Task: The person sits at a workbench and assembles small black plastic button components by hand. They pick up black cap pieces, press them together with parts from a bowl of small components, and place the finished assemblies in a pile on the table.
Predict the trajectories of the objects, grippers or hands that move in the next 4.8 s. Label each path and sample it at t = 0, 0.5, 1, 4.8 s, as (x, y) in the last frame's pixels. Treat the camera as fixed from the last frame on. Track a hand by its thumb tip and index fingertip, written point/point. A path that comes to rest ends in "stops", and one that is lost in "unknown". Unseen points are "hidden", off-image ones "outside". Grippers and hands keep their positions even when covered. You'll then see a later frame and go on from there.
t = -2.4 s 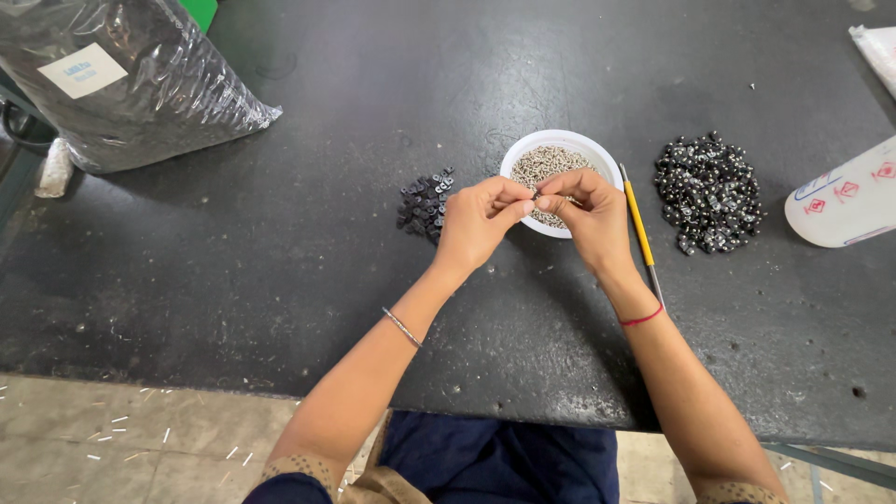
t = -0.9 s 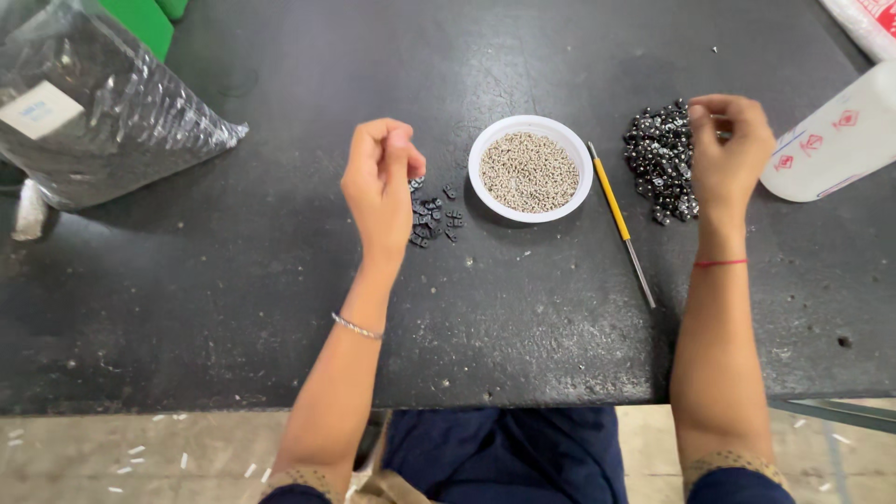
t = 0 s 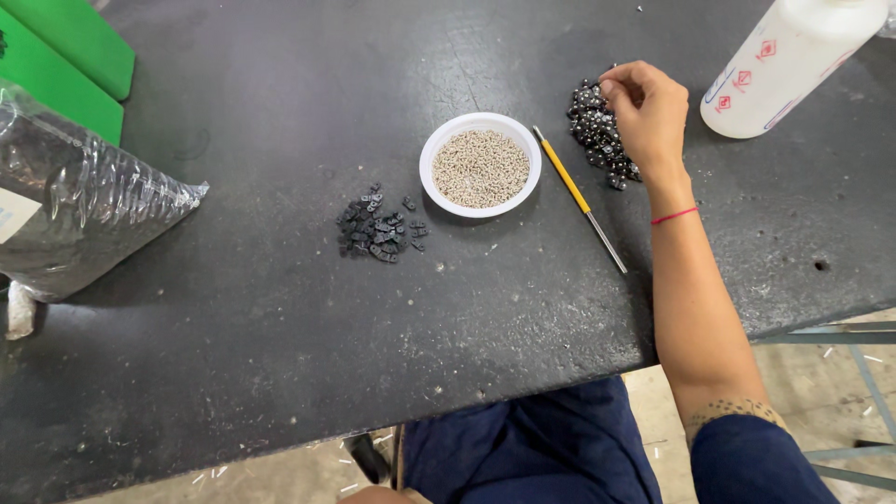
right hand: (611, 83)/(609, 79) (605, 86)/(604, 82) (602, 86)/(601, 81) (594, 98)/(589, 97)

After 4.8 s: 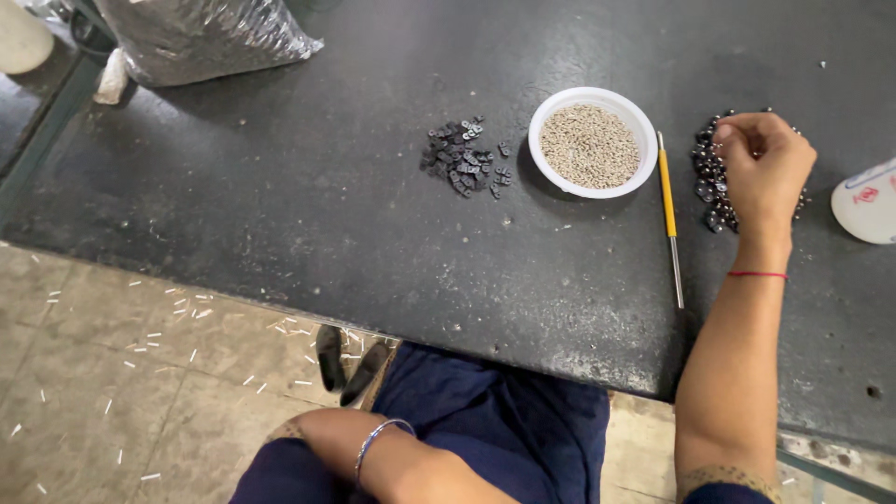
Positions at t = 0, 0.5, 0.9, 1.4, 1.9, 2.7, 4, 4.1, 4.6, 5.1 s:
right hand: (731, 134)/(726, 130) (694, 128)/(692, 122) (608, 155)/(618, 142) (554, 196)/(570, 172) (617, 144)/(629, 138) (584, 163)/(583, 155) (566, 158)/(570, 153) (564, 157)/(568, 153) (567, 162)/(574, 144) (569, 165)/(572, 159)

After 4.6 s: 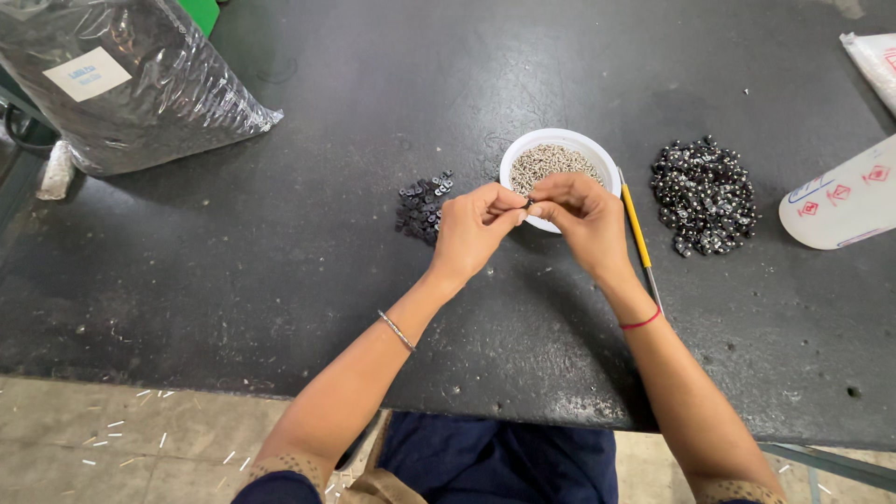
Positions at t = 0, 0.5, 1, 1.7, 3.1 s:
small black plastic cap: (528, 203) (534, 209) (503, 181) (512, 186) (526, 198)
left hand: (521, 212)/(521, 203) (526, 216)/(525, 206) (499, 185)/(495, 182) (513, 197)/(513, 186) (523, 207)/(520, 203)
right hand: (537, 207)/(541, 189) (539, 208)/(540, 203) (570, 197)/(565, 186) (557, 211)/(555, 199) (543, 202)/(539, 196)

